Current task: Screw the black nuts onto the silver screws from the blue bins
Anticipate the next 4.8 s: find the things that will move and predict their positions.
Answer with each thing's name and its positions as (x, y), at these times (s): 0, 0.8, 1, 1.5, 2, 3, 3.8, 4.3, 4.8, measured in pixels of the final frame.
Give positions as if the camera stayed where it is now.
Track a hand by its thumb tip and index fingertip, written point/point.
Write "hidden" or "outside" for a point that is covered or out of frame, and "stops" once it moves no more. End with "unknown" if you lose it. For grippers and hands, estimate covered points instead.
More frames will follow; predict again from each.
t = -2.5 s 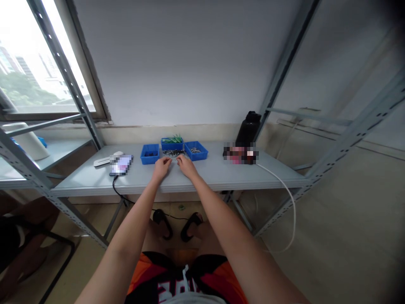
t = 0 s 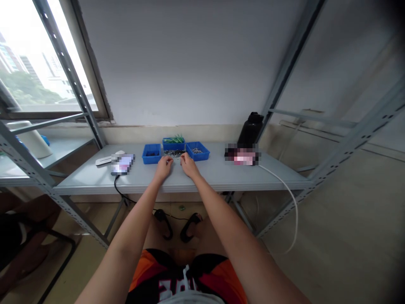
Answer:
right hand: (181, 158)/(179, 158) (178, 163)/(176, 163) (178, 164)/(175, 164) (182, 163)/(176, 161) (185, 160)/(182, 154) (180, 162)/(178, 163) (176, 163)/(174, 165) (177, 161)/(174, 158) (178, 159)/(176, 160)

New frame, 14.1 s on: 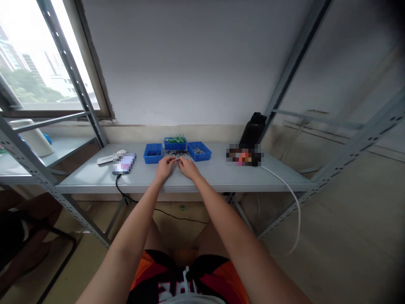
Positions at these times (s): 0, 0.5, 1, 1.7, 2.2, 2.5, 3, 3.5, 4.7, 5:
right hand: (178, 162)/(176, 162) (179, 159)/(177, 159) (178, 163)/(175, 163) (177, 162)/(176, 164) (179, 161)/(178, 164) (180, 160)/(180, 161) (183, 161)/(180, 157) (183, 165)/(177, 160) (186, 158)/(187, 149) (182, 163)/(179, 161)

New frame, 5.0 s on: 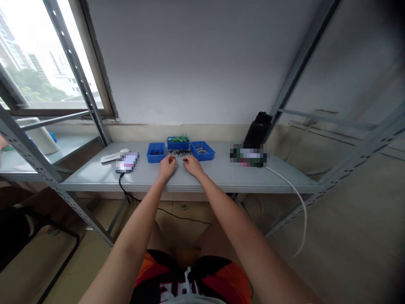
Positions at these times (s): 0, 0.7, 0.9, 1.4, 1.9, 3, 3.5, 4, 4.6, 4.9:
left hand: (174, 160)/(176, 159) (175, 162)/(177, 160) (176, 162)/(178, 161) (178, 166)/(181, 164) (182, 168)/(184, 168) (180, 163)/(182, 163) (179, 162)/(181, 164) (180, 163)/(181, 165) (178, 161)/(180, 163) (177, 161)/(179, 163)
right hand: (185, 162)/(182, 161) (196, 147)/(194, 146) (202, 153)/(202, 153) (203, 155)/(201, 154) (194, 143)/(191, 140) (182, 160)/(180, 159) (180, 160)/(180, 158) (182, 158)/(180, 158) (185, 157)/(183, 157) (185, 156)/(183, 158)

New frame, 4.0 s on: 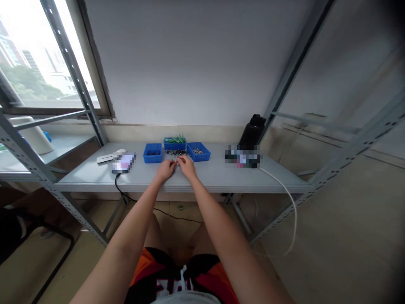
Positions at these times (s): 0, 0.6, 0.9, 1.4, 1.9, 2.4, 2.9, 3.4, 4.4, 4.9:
left hand: (176, 164)/(177, 166) (174, 162)/(176, 163) (173, 161)/(175, 163) (174, 160)/(176, 161) (174, 162)/(176, 163) (174, 161)/(175, 163) (170, 158)/(172, 160) (170, 158)/(171, 159) (173, 161)/(174, 163) (174, 163)/(177, 165)

